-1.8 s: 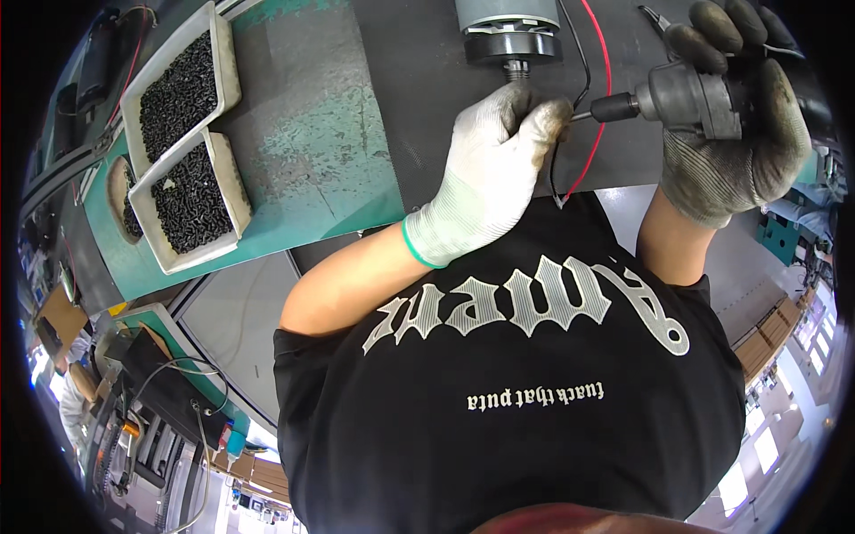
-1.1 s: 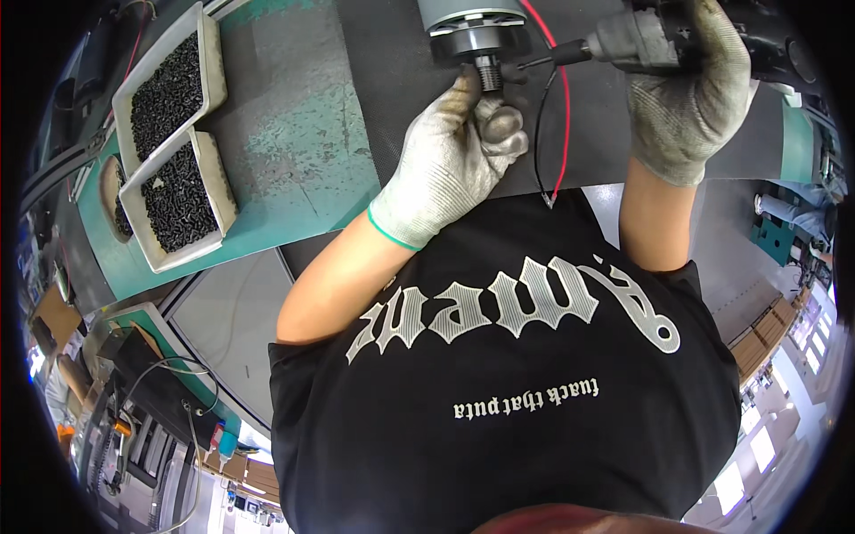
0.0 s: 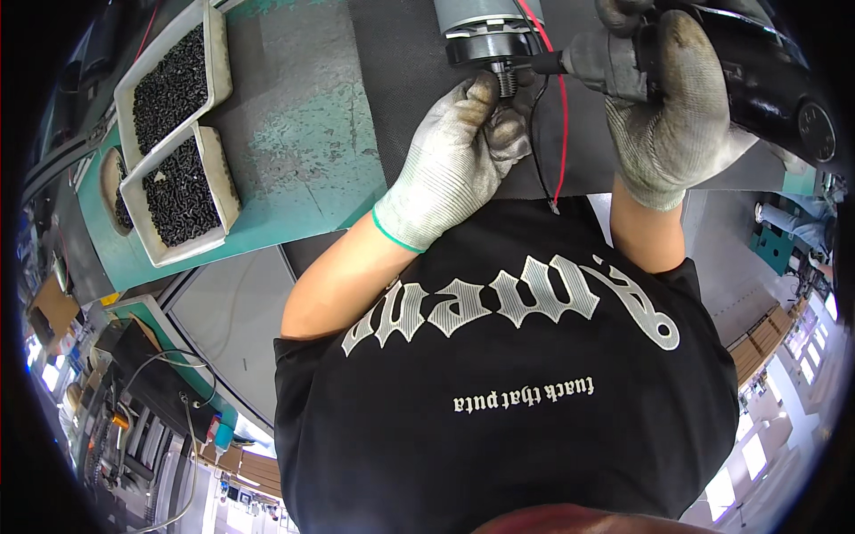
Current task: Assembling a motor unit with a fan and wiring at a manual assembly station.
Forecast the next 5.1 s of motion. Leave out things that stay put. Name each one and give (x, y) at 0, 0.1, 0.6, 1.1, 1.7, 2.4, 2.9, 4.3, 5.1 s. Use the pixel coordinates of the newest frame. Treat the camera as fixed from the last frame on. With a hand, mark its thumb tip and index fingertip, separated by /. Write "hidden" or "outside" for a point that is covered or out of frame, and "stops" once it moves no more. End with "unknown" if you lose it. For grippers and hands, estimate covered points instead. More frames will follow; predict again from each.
pneumatic screwdriver: (661, 67) (665, 62) (653, 52) (731, 76) (730, 100) (773, 162) (764, 161) (704, 108) (814, 150)
gray cylindrical motor with fan and wires: (489, 11) (490, 11) (491, 12) outside outside outside outside (558, 14) outside
left hand: (481, 76)/(514, 81) (481, 76)/(515, 77) (487, 72)/(517, 78) (531, 107)/(514, 90) (169, 164)/(163, 174) (527, 80)/(569, 85) (545, 92)/(556, 104) (571, 93)/(572, 94) (524, 75)/(545, 74)
right hand: (668, 8)/outside (675, 3)/outside (662, 25)/outside (741, 70)/(731, 46) (740, 83)/(740, 59) unknown

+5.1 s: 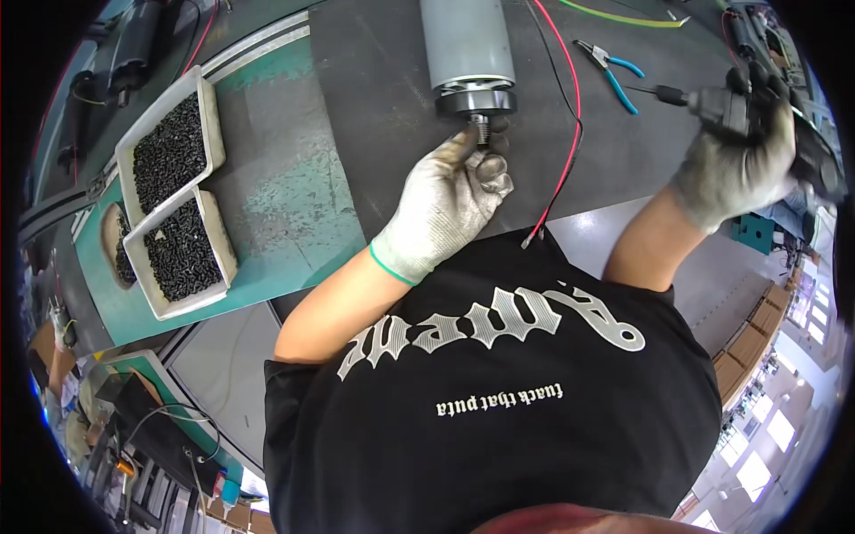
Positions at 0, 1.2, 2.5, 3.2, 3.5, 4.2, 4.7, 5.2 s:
pneumatic screwdriver: (751, 117) hidden hidden outside stops
gray cylindrical motor with fan and wires: (468, 40) (420, 46) (420, 46) (420, 46) (420, 46) (403, 46) (469, 112) (477, 118)
blue-handled snap ring pliers: (609, 67) (636, 63) (665, 87) (569, 26) (554, 16) outside (622, 77) (691, 145)
small black snap ring: hidden hidden hidden (429, 19) (424, 13) outside (476, 97) hidden
left hand: (472, 130)/(490, 125) (113, 241)/(108, 241) (108, 243)/(102, 232) (376, 11)/outside (380, 10)/outside outside (510, 242)/outside (542, 254)/(542, 77)
right hand: (764, 98)/(772, 81) (637, 76)/(643, 64) (649, 90)/(647, 83) (592, 78)/outside (580, 58)/outside outside (721, 122)/(688, 39) (591, 188)/(431, 45)

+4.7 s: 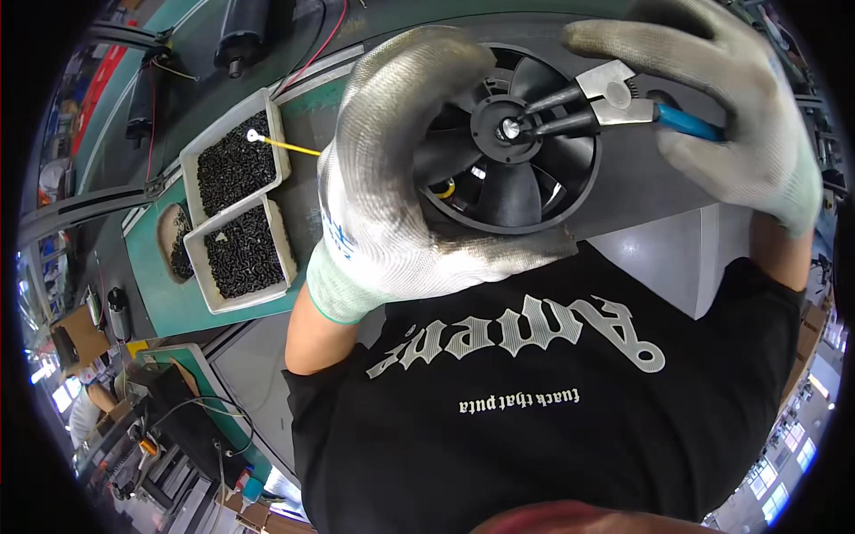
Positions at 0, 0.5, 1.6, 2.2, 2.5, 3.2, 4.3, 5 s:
pneumatic screwdriver: (709, 11) (709, 11) (709, 11) (709, 11) (709, 11) (709, 11) (703, 7) (652, 35)
gray cylindrical motor with fan and wires: (505, 140) (513, 145) (569, 118) outside outside outside hidden hidden
gray cylindrical motor with fan and wires: (244, 24) (244, 24) (244, 24) (244, 24) (244, 24) outside (439, 64) (439, 64)
blue-handled snap ring pliers: (635, 104) (664, 159) (643, 116) stops
left hand: (536, 244)/(482, 37) (563, 256)/(547, 116) (586, 188)/(559, 51) (358, 301)/(358, 273) (360, 279)/(364, 254) (357, 316)/(354, 293) (211, 170)/(197, 150) (334, 131)/(372, 92)
right hand: (727, 137)/(688, 62) (586, 195)/(472, 97) (510, 195)/(518, 112) outside outside outside (714, 30)/(723, 15) (707, 52)/outside

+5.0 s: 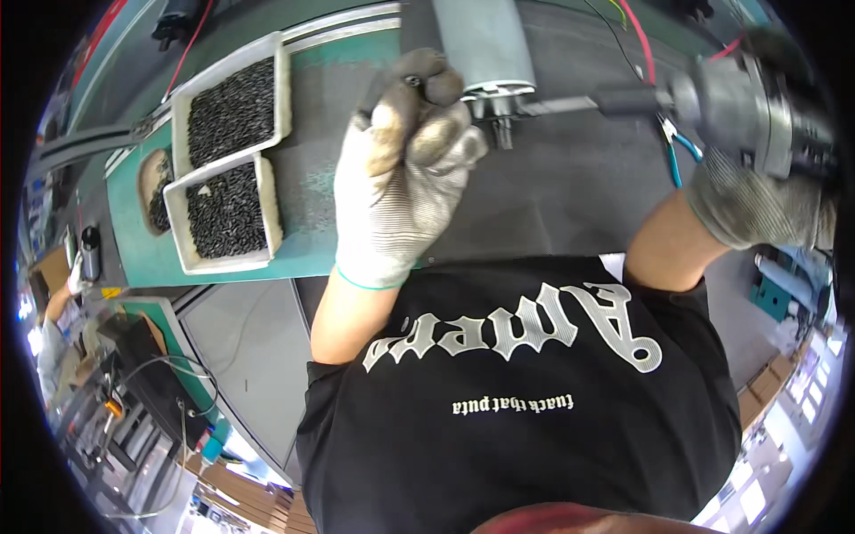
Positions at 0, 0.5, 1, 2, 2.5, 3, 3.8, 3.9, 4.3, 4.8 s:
pneumatic screwdriver: (772, 123) (738, 138) (678, 160) (602, 120) (513, 129) (681, 117) (703, 103) (705, 110) (682, 130) (628, 231)
gray cylindrical motor with fan and wires: (484, 40) (484, 40) (484, 40) (494, 78) (492, 39) (493, 46) stops
small black screw: (413, 81) (507, 113) (548, 164) hidden hidden hidden hidden hidden hidden hidden
left hand: (367, 94)/(422, 56) (477, 123)/(507, 116) (496, 130)/(505, 141) (492, 130)/(516, 136) (531, 143)/(517, 146) (272, 158)/(250, 160) (215, 201)/(204, 198) (215, 199)/(204, 197) (214, 194)/(203, 195) (202, 196)/(195, 198)
right hand: (789, 140)/(753, 46) (790, 159)/(721, 35) (772, 142)/(736, 65) (616, 132)/(609, 59) (713, 89)/(694, 51) (752, 95)/(754, 92) (697, 110)/(699, 80) (696, 109)/(696, 79) (694, 116)/(694, 78) (712, 203)/(696, 142)

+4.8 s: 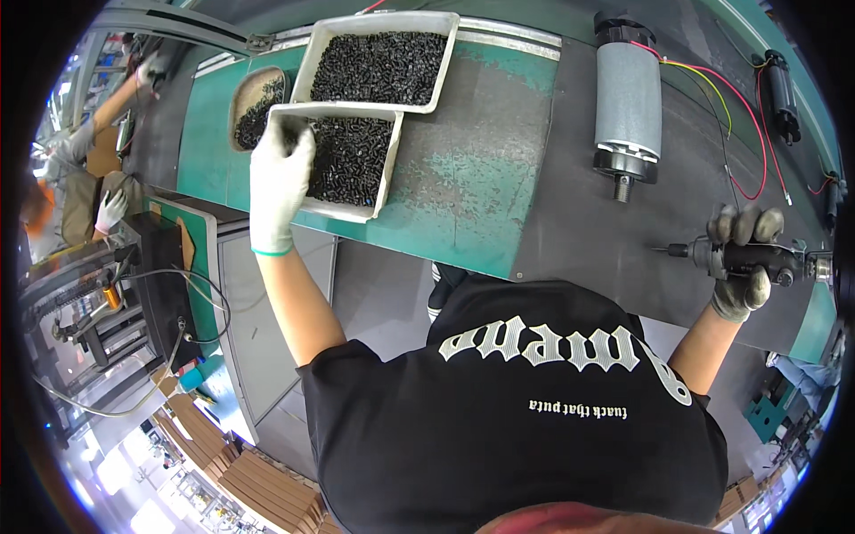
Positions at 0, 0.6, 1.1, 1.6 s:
pneumatic screwdriver: (748, 259) (784, 244) (770, 242) (749, 240)
small black screw: hidden (575, 186) (628, 193) (627, 220)
left hand: (310, 127)/(300, 126) (547, 174)/(589, 176) (608, 178)/(618, 188) (622, 199)/(615, 221)
right hand: (758, 287)/(757, 236) (831, 320)/(825, 289) unknown

